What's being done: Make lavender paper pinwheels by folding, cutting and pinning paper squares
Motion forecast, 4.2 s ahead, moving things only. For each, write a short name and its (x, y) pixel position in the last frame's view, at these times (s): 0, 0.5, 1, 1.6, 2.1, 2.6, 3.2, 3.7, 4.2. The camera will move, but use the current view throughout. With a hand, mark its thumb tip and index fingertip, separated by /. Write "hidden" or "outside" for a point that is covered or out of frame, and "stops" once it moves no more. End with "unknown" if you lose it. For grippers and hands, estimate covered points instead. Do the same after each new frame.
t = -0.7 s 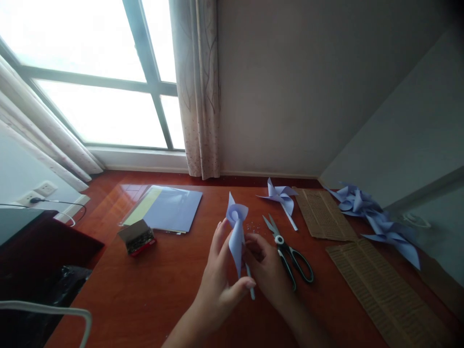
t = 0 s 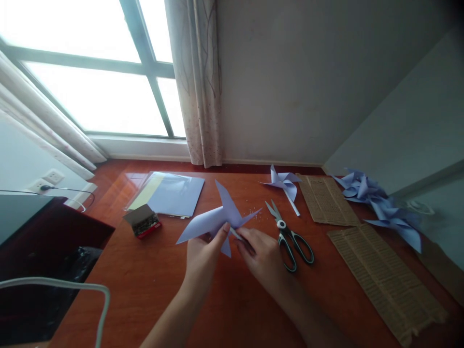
lavender paper pinwheel on a stick: (226, 218) (206, 209) (237, 204) (231, 222) hidden hidden (236, 215) (236, 214) hidden
left hand: (230, 224)/(222, 214) (208, 215)/(206, 212) (204, 225)/(212, 206) (202, 231)/(197, 206) (204, 231)/(199, 206) (209, 229)/(204, 206) (212, 226)/(207, 204) (216, 227)/(211, 206) (217, 229)/(213, 206)
right hand: (238, 240)/(233, 234) (241, 237)/(234, 234) (254, 244)/(249, 254) (249, 261)/(239, 266) unknown

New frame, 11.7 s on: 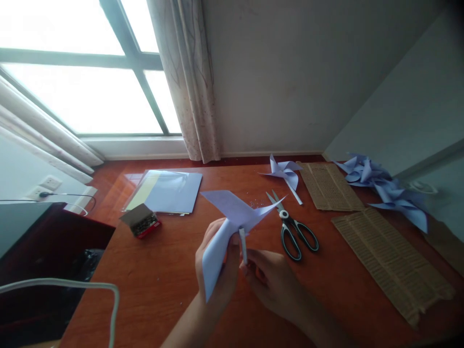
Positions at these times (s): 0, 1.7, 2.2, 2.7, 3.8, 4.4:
lavender paper pinwheel on a stick: (236, 222) (249, 245) (249, 243) (250, 243) (248, 237) (249, 237)
right hand: (246, 267)/(245, 272) (256, 252)/(252, 253) (257, 251)/(252, 252) (257, 252)/(254, 247) (256, 253)/(255, 246) (254, 257)/(254, 254)

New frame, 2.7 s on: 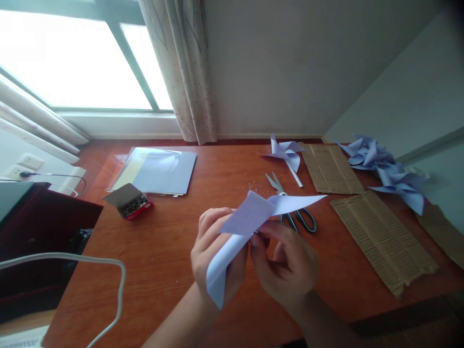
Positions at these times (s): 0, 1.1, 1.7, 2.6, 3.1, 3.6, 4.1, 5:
lavender paper pinwheel on a stick: (248, 226) (246, 220) (248, 220) (249, 220) (250, 223) (242, 216) (231, 206) (240, 186)
left hand: (245, 233)/(250, 240) (243, 232)/(246, 243) (246, 231)/(246, 245) (245, 231)/(250, 228) (247, 233)/(250, 237) (241, 227)/(245, 226) (231, 221)/(234, 220) (252, 243)/(239, 193)
right hand: (256, 235)/(254, 231) (254, 236)/(255, 229) (253, 240)/(253, 237) (254, 241)/(254, 235) (256, 239)/(255, 235) (251, 237)/(250, 233) (242, 231)/(237, 225) (248, 221)/(241, 224)

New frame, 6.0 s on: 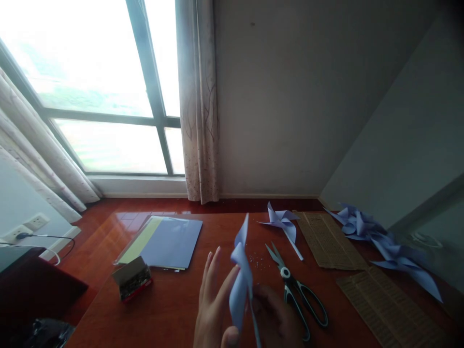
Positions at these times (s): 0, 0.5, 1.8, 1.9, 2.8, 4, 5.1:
left hand: (240, 330)/(237, 268) (241, 344)/(239, 268) (244, 328)/(240, 269) (246, 325)/(240, 269) (246, 315)/(238, 266) (243, 324)/(239, 268) (244, 331)/(237, 266)

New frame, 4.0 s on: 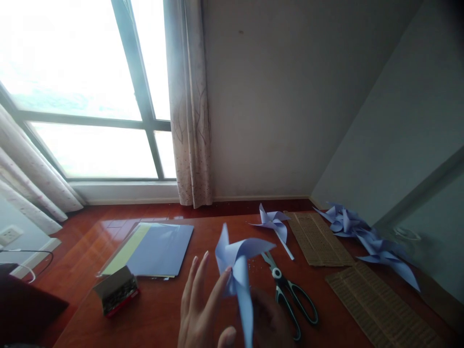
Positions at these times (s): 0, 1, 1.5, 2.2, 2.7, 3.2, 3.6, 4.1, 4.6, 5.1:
lavender paper pinwheel on a stick: (236, 265) (230, 269) (232, 269) (231, 269) (227, 272) (218, 275) (225, 270) (233, 268) stops
left hand: (232, 329)/(228, 271) (232, 336)/(226, 270) (229, 335)/(228, 272) (229, 331)/(228, 273) (236, 303)/(231, 283) (219, 287)/(216, 291) (211, 285)/(224, 278) (226, 304)/(230, 271) (242, 317)/(235, 270) (244, 318)/(234, 272)

